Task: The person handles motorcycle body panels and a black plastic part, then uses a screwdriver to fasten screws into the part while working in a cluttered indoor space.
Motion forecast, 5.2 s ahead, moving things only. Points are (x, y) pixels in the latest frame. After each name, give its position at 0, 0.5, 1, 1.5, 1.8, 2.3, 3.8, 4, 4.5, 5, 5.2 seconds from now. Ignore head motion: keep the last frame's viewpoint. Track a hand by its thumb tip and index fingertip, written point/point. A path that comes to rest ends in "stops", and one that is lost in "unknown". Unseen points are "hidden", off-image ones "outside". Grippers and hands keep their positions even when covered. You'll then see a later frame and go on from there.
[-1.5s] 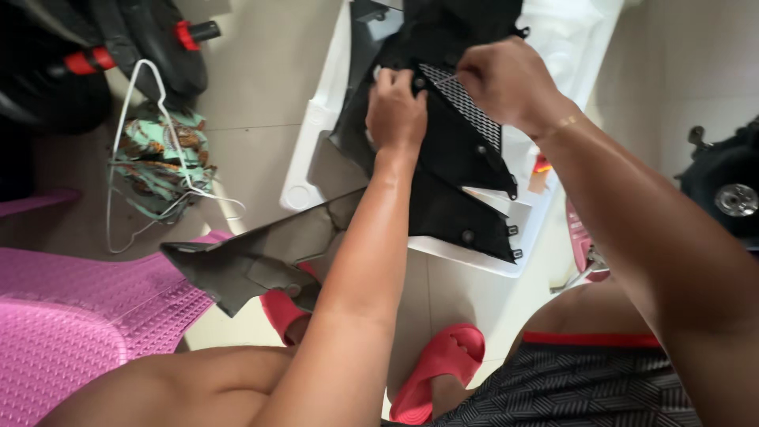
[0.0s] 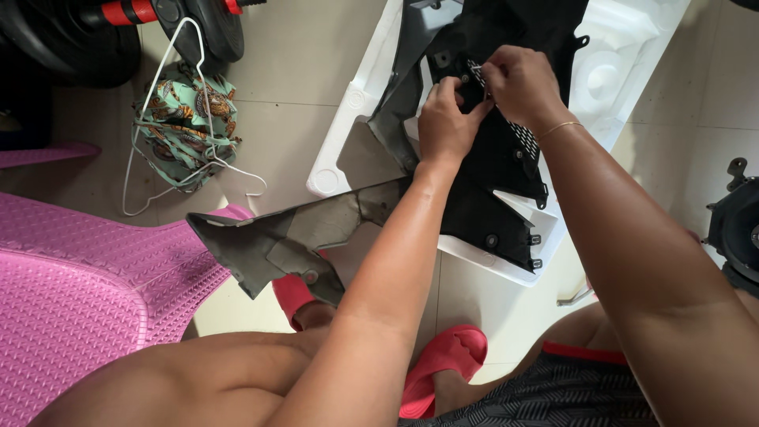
black motorcycle fairing panel with mesh vent: (451, 166) (453, 166) (457, 165) (455, 165) (456, 164) (458, 164) (455, 171) (462, 174) (453, 173) (469, 166) (470, 167)
small metal hex key: (477, 69) (465, 68) (468, 67) (471, 67) (472, 66) (476, 70) hidden hidden (474, 89) (505, 81) (500, 82)
left hand: (493, 103)/(463, 88) (484, 107)/(459, 84) (487, 109)/(464, 81) (478, 108)/(464, 80) (479, 111)/(462, 71) (479, 111)/(461, 71) (473, 105)/(461, 96) (473, 106)/(460, 94) (422, 88)/(441, 78) (441, 81)/(455, 80) (444, 80)/(456, 81)
right hand: (486, 66)/(487, 71) (471, 75)/(475, 78) (476, 87)/(475, 74) (480, 91)/(475, 76) (504, 86)/(478, 68) (491, 61)/(512, 80) (444, 78)/(457, 80) (447, 81)/(456, 84) (461, 102)/(483, 94) (524, 87)/(537, 70) (515, 79)/(531, 95)

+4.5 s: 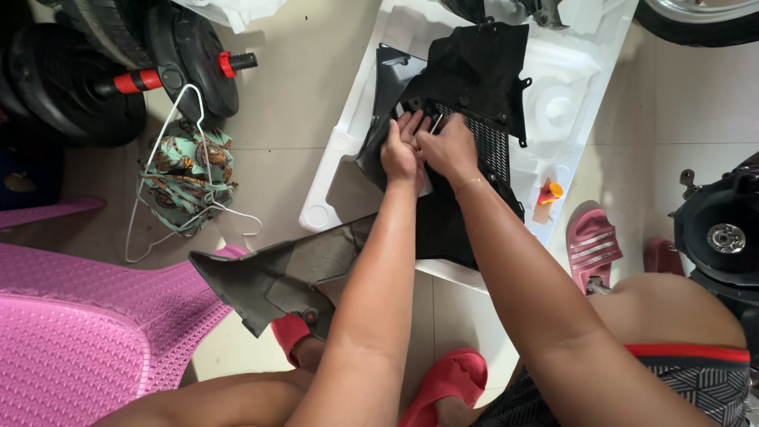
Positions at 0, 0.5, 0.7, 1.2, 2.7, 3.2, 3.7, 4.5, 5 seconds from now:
black motorcycle fairing panel with mesh vent: (427, 196) (440, 190) (441, 190) (439, 184) hidden (442, 177) stops
small metal hex key: (436, 123) (465, 114) (461, 115) hidden (452, 98) (452, 102) (452, 105) (451, 96) (451, 91)
left hand: (392, 124)/(410, 113) (408, 118)/(422, 114) (410, 117)/(423, 115) (398, 114)/(422, 111) unknown
right hand: (426, 135)/(445, 126) (481, 119)/(491, 103) (473, 112)/(489, 125) (448, 100)/(467, 91) (466, 85)/(478, 87) (441, 95)/(437, 89) (445, 137)/(446, 120) (431, 104)/(424, 93) (452, 94)/(467, 100)

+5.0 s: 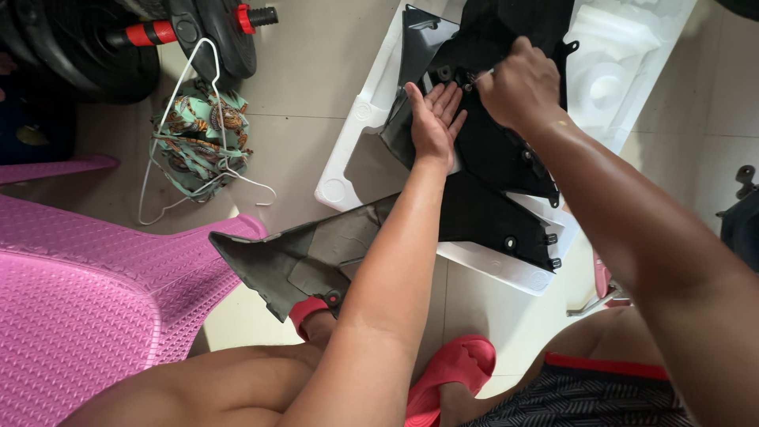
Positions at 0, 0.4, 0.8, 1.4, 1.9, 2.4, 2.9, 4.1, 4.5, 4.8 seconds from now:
black motorcycle fairing panel with mesh vent: (459, 166) (456, 171) (459, 165) (462, 165) (459, 167) (460, 178) (498, 197) (527, 204) stops
small metal hex key: (483, 75) (485, 63) (488, 50) (491, 73) (484, 67) (511, 58) hidden (545, 168) stops
left hand: (405, 88)/(440, 83) (400, 89)/(441, 82) (405, 87)/(442, 81) (407, 86)/(445, 80) (415, 83)/(447, 81) (458, 97)/(463, 85) (484, 101)/(471, 100) (503, 186)/(506, 195) (503, 187)/(508, 195) (507, 182)/(510, 191)
right hand: (483, 77)/(499, 86) (456, 114)/(453, 109) (477, 67)/(491, 65) (484, 83)/(490, 57) (483, 78)/(499, 82) (524, 73)/(522, 83) (553, 158)/(562, 161) (529, 183)/(540, 189) (533, 183)/(539, 194) (528, 183)/(536, 195)

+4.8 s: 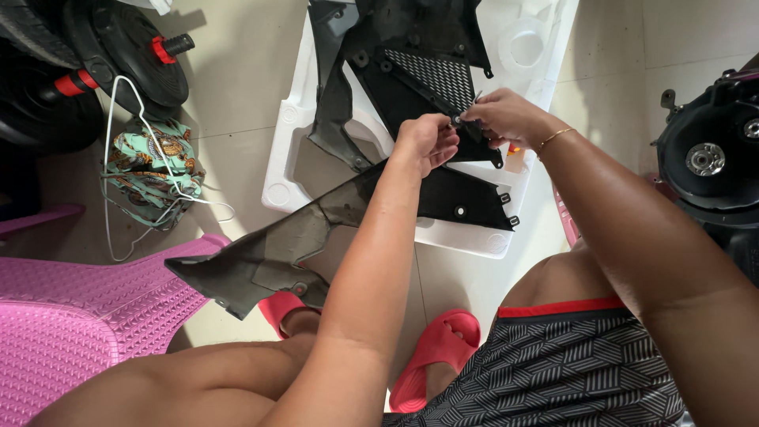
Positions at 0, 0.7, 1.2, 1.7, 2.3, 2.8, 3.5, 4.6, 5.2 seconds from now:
black motorcycle fairing panel with mesh vent: (397, 140) (397, 140) (397, 140) (397, 140) (397, 140) (397, 140) (389, 140) (373, 151) (381, 145)
small metal hex key: (477, 100) (478, 99) (482, 99) (493, 92) (487, 80) (516, 73) (456, 77) (470, 79) hidden
orange-handled screwdriver: (515, 147) (515, 147) (515, 147) (515, 147) (515, 147) (515, 147) (515, 147) (515, 147) (504, 129)
left hand: (447, 119)/(452, 128) (457, 112)/(457, 123) (454, 112)/(458, 119) (430, 104)/(428, 115) (473, 83)/(482, 86) (452, 97)/(457, 105) (453, 85)/(438, 59) (462, 80)/(453, 56) (443, 96)/(414, 57)
right hand: (466, 115)/(475, 125) (468, 117)/(479, 123) (470, 118)/(480, 123) (493, 92)/(489, 103) (478, 99)/(479, 86) (501, 80)/(512, 78) (464, 61)/(465, 69) (477, 63)/(476, 81) (502, 126)/(525, 123)

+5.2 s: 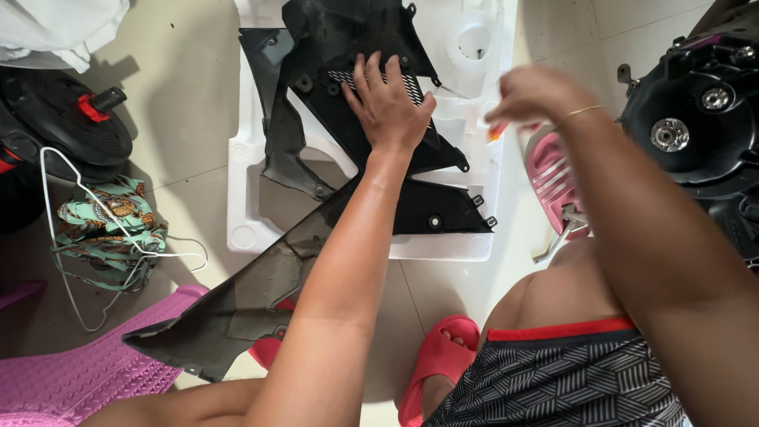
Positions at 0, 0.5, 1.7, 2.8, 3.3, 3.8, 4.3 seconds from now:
black motorcycle fairing panel with mesh vent: (370, 154) (363, 159) (361, 166) (387, 204) (391, 214) stops
orange-handled screwdriver: (496, 129) (411, 40) (412, 69) (509, 172) (521, 190) (503, 209) (501, 207)
left hand: (428, 97)/(395, 60) (434, 91)/(411, 67) (435, 102)/(421, 81) (481, 199)/(464, 206) (454, 186)/(459, 187) (459, 179)/(468, 178) (462, 182)/(469, 181)
right hand: (492, 123)/(515, 117) (436, 31)/(451, 31) (432, 51)/(468, 62) (473, 145)/(503, 168) (482, 156)/(510, 169) (479, 166)/(514, 182) (482, 179)/(501, 162)

